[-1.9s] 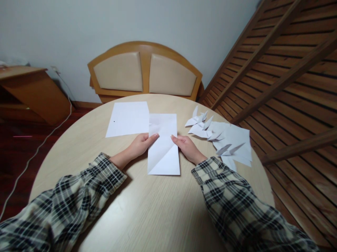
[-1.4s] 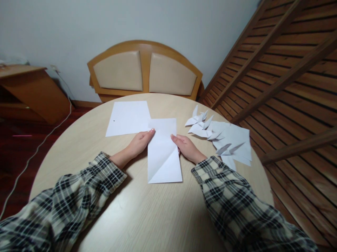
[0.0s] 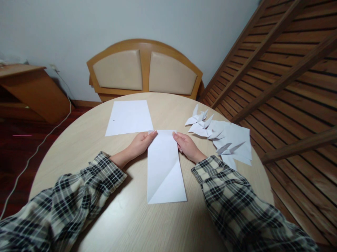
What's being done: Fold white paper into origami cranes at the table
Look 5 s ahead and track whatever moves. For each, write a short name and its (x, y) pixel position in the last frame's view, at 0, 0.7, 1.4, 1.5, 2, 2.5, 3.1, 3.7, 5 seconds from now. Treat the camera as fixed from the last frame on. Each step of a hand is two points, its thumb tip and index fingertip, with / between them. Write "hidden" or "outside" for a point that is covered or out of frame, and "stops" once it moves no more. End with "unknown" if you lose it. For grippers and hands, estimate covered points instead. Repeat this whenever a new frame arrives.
folded white paper sheet: (165, 164) (164, 144) (156, 139) (155, 139) (157, 133) (159, 135) (158, 136) (159, 130) (160, 126)
left hand: (159, 132)/(157, 144) (155, 130)/(157, 132) (153, 129)/(153, 128) (152, 129)/(153, 128) (158, 139)/(159, 132) (158, 141)/(162, 134) (153, 130)/(162, 133) unknown
right hand: (172, 133)/(174, 144) (171, 135)/(171, 143) (168, 143)/(165, 139) (168, 144)/(164, 141) (169, 143)/(166, 140) (168, 143)/(165, 137) (167, 144)/(163, 140) (167, 143)/(164, 141) (167, 136)/(167, 141)

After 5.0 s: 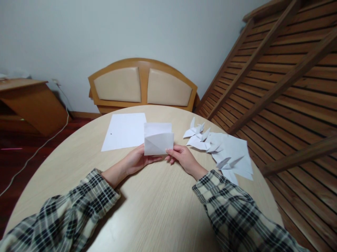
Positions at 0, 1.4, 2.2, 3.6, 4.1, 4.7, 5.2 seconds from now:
left hand: (155, 146)/(162, 142) (154, 139)/(158, 141) (157, 145)/(161, 140) (158, 141)/(159, 138) stops
right hand: (165, 150)/(166, 154) (163, 148)/(161, 147) (167, 142)/(168, 146) (168, 141)/(172, 139) (168, 140)/(169, 145) stops

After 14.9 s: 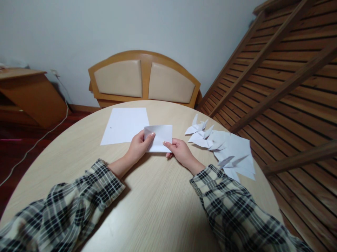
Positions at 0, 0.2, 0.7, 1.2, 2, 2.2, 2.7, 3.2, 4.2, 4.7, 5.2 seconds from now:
folded white paper sheet: (159, 139) (162, 134) (164, 132) (162, 133) (167, 129) (167, 129) (164, 131) (161, 135) (154, 131) (154, 133) (158, 135)
left hand: (154, 134)/(154, 137) (159, 137)/(157, 136) (162, 142)/(156, 151) (163, 145)/(156, 152) (158, 136)/(154, 153) (156, 135)/(154, 152) (161, 140)/(154, 153) (163, 146)/(157, 155) (161, 144)/(155, 149) (162, 146)/(157, 150) (163, 150)/(160, 151)
right hand: (162, 142)/(164, 147) (165, 139)/(166, 145) (168, 137)/(167, 143) (166, 138)/(166, 144) (170, 134)/(170, 140) (170, 135)/(169, 140) (169, 135)/(168, 142) (165, 140)/(164, 145) (160, 145)/(161, 149) (162, 145)/(163, 151) (164, 141)/(165, 151)

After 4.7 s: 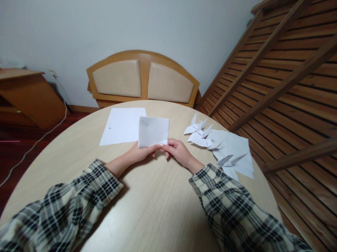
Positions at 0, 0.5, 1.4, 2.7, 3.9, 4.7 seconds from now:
folded white paper sheet: (153, 132) (157, 135) (164, 130) (162, 130) (157, 128) (163, 130)
left hand: (161, 145)/(157, 149) (162, 149)/(159, 151) (156, 134)/(153, 150) (158, 138)/(153, 153) (160, 142)/(155, 153) (152, 131)/(153, 138)
right hand: (161, 145)/(162, 151) (163, 140)/(164, 151) (167, 136)/(167, 147) (167, 136)/(167, 147) (163, 141)/(163, 150) (167, 137)/(169, 148)

